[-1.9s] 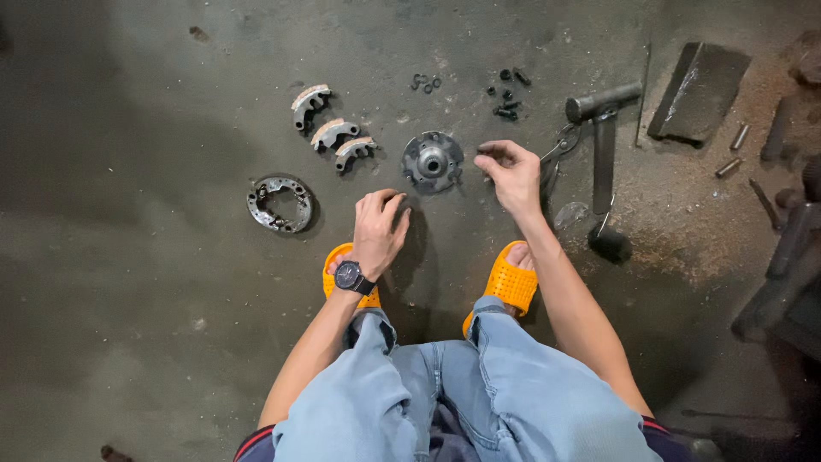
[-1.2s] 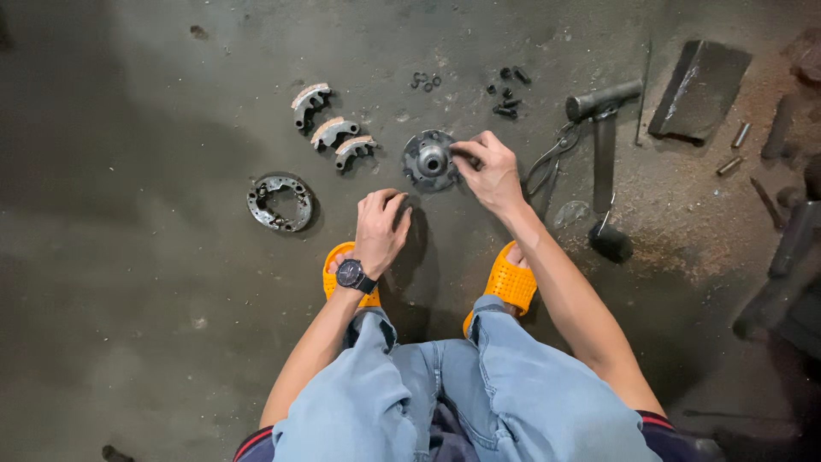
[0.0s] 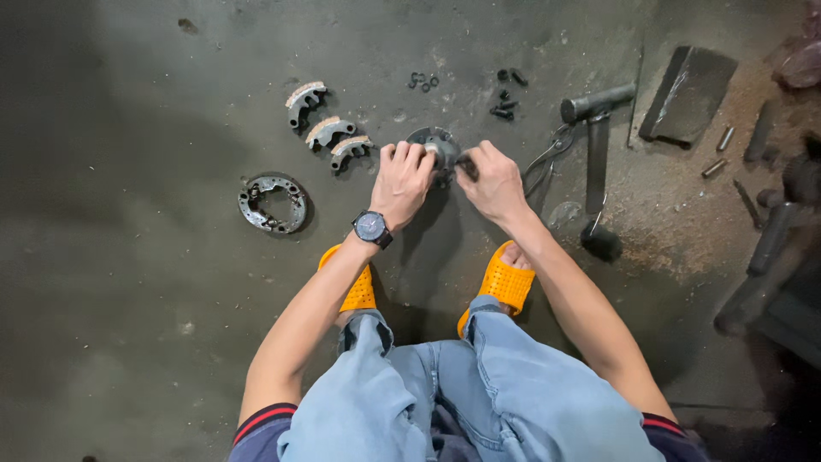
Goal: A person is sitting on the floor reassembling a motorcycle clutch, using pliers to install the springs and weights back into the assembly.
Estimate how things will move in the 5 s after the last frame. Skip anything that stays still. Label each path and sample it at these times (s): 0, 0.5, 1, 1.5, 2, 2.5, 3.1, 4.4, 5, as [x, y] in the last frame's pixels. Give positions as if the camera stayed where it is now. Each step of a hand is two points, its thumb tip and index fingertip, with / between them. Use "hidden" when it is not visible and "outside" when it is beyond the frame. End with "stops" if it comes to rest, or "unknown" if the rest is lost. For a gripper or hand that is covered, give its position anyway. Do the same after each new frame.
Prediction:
round metal clutch hub plate: [435, 153] [433, 150] [440, 153] [439, 153] [444, 150] [439, 149] [435, 148] [437, 146] [432, 135]
clutch shoe with tan lining: [349, 151] [349, 151] [349, 151] [349, 151] [349, 151] [349, 151] [349, 151] [471, 194] [439, 177]
left hand: [434, 172]/[431, 151] [435, 171]/[432, 154] [436, 171]/[433, 153] [429, 164]/[431, 156] [438, 167]/[445, 154] [437, 164]/[442, 151] [437, 159]/[440, 147] [426, 164]/[427, 138] [423, 150]/[427, 137]
right hand: [459, 170]/[466, 162] [457, 165]/[459, 160] [456, 187]/[460, 168] [451, 188]/[450, 192] [445, 200]/[442, 181] [442, 190]/[441, 191] [451, 176]/[451, 175] [462, 202]/[470, 175] [436, 187]/[443, 164]

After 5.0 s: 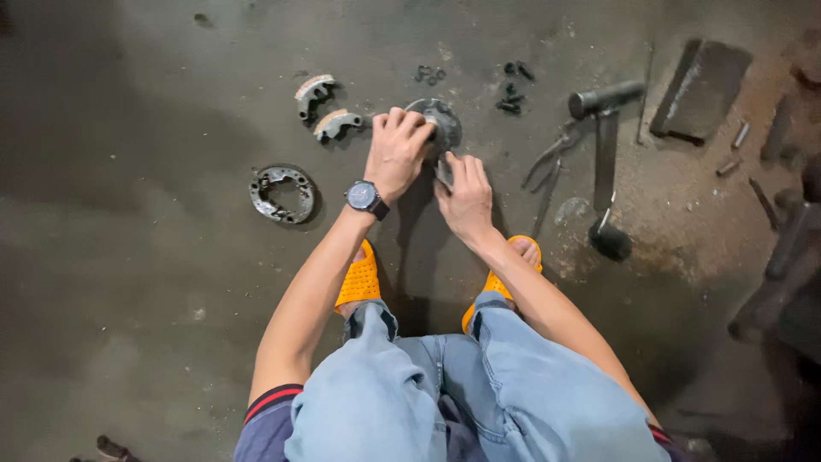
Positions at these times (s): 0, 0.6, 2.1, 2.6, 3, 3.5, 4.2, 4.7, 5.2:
round metal clutch hub plate: [435, 126] [418, 149] [418, 149] [418, 149] [421, 152] [424, 157] [432, 156] [430, 150] [430, 147]
clutch shoe with tan lining: [444, 171] [432, 179] [443, 191] [446, 194] [449, 197] [421, 216] [437, 198] [451, 148] [448, 144]
clutch shoe with tan lining: [336, 123] [342, 131] [382, 161] [382, 161] [381, 157] [381, 151] [426, 131] hidden hidden
clutch shoe with tan lining: [313, 94] [313, 94] [331, 92] [461, 214] [462, 145] [458, 168] hidden hidden hidden
left hand: [429, 143]/[432, 130] [346, 151]/[334, 143] [334, 107]/[323, 80] [445, 218]/[454, 195] [424, 181]/[417, 162] [427, 172]/[427, 160] [431, 171]/[416, 122] [434, 167]/[416, 122] [423, 168]/[419, 122]
right hand: [441, 180]/[448, 157] [454, 209]/[447, 203] [437, 193]/[446, 166] [459, 193]/[443, 207] [457, 147]/[453, 123] [462, 186]/[455, 155] [487, 166]/[491, 155] [525, 135]/[532, 116] [464, 144]/[451, 127]

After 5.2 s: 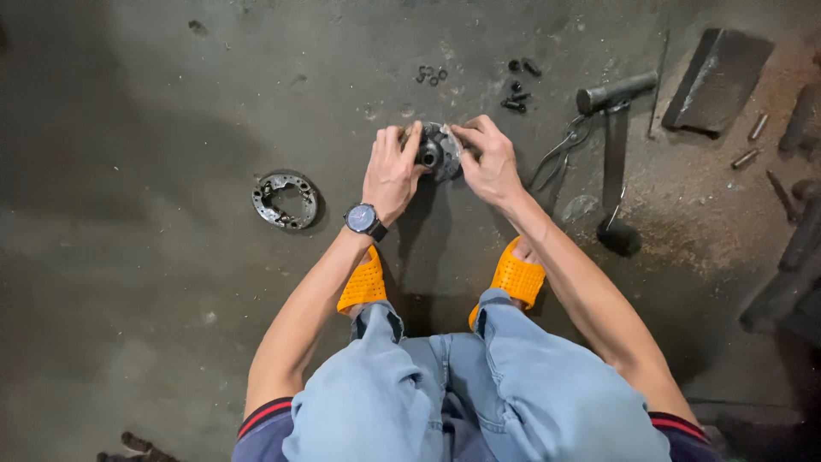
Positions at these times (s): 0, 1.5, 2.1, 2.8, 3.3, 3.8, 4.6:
round metal clutch hub plate: [430, 154] [432, 165] [439, 165] [478, 248] [491, 239] [491, 238] [488, 247]
left hand: [424, 170]/[418, 125] [413, 199]/[418, 137] [416, 205]/[454, 144] [485, 302]/[486, 201] [499, 315]/[471, 194] [501, 291]/[493, 177] [505, 307]/[484, 185]
right hand: [465, 148]/[452, 131] [465, 159]/[458, 147] [488, 149]/[485, 118] [505, 199]/[504, 182] [504, 287]/[479, 181] [492, 290]/[503, 163] [483, 317]/[493, 182]

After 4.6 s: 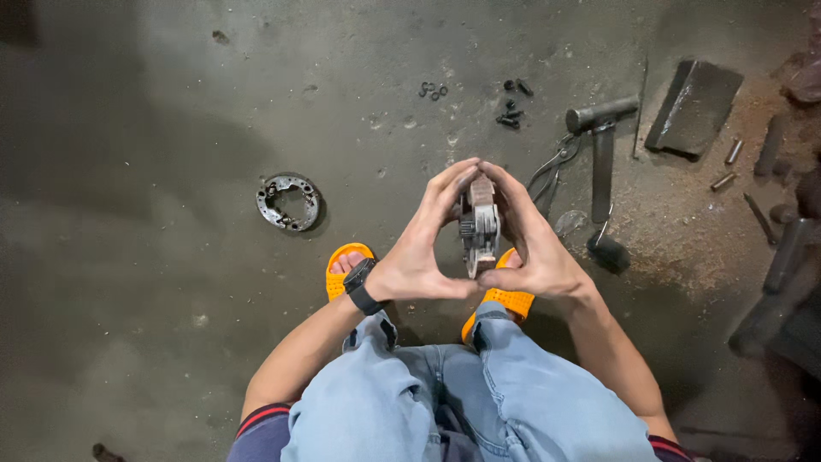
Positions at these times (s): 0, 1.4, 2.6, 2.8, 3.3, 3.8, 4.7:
round metal clutch hub plate: [478, 225] [421, 156] stops
ring of worn clutch shoes: [289, 201] [289, 201] [323, 202] [325, 212] [343, 191] [363, 209] [357, 178]
left hand: [495, 285]/[476, 165] [425, 173]/[448, 144] [315, 207]/[303, 186] [321, 228]/[314, 210] [311, 200]/[316, 181] [332, 210]/[351, 200] [346, 189]/[338, 178]
right hand: [473, 295]/[484, 169] [505, 178]/[512, 158] [348, 197]/[336, 167] [341, 211]/[345, 193] [362, 193]/[362, 177] [377, 210]/[365, 191] [367, 170]/[363, 147]

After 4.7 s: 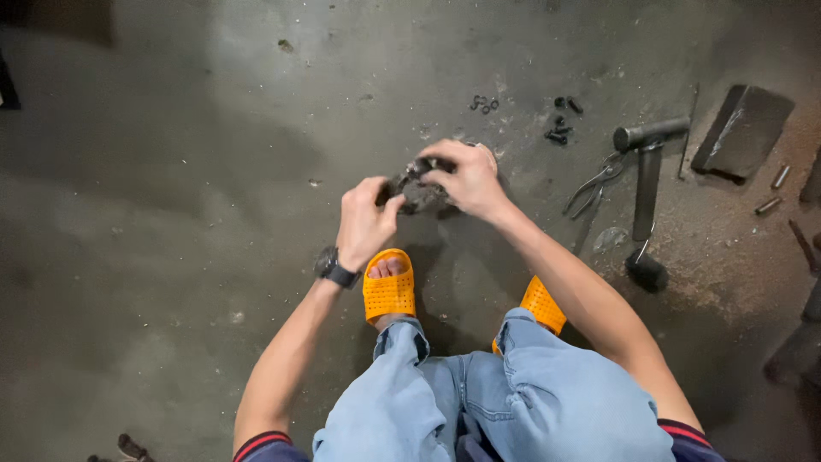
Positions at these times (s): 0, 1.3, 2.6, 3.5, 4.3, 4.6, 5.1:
worn grey clutch shoe: hidden [414, 97] [414, 97] [414, 97] [414, 97] [409, 91] [442, 70]
worn grey clutch shoe: hidden [411, 161] [425, 175] [416, 138] [416, 138] [416, 138] hidden
worn grey clutch shoe: hidden [376, 183] [374, 172] [386, 173] [363, 163] stops
left hand: [400, 196]/[394, 185] [394, 185]/[362, 163] [378, 180]/[368, 171] [394, 179]/[385, 167] outside [373, 75]/[371, 54] [370, 133]/[370, 125]
right hand: [419, 179]/[418, 156] [418, 176]/[429, 164] [421, 178]/[429, 163] [403, 203]/[403, 192] [449, 93]/[442, 88] [424, 82]/[416, 83] [416, 155]/[416, 155]

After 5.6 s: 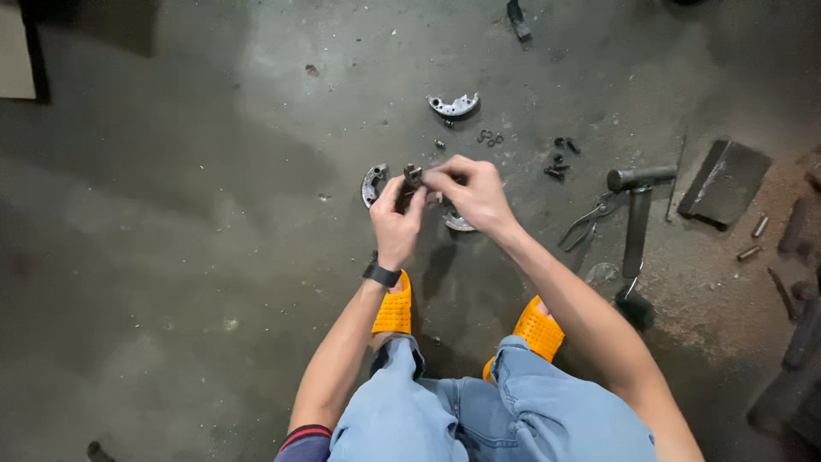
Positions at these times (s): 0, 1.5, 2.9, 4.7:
worn grey clutch shoe: [454, 107] [454, 107] [361, 132] hidden
worn grey clutch shoe: [372, 184] [372, 176] [363, 164] hidden
left hand: [422, 188]/[418, 176] [371, 190]/[357, 169] [381, 270]/[377, 256] [434, 219]/[434, 212]
right hand: [423, 177]/[424, 178] [482, 149]/[481, 142] [375, 156]/[359, 143] outside

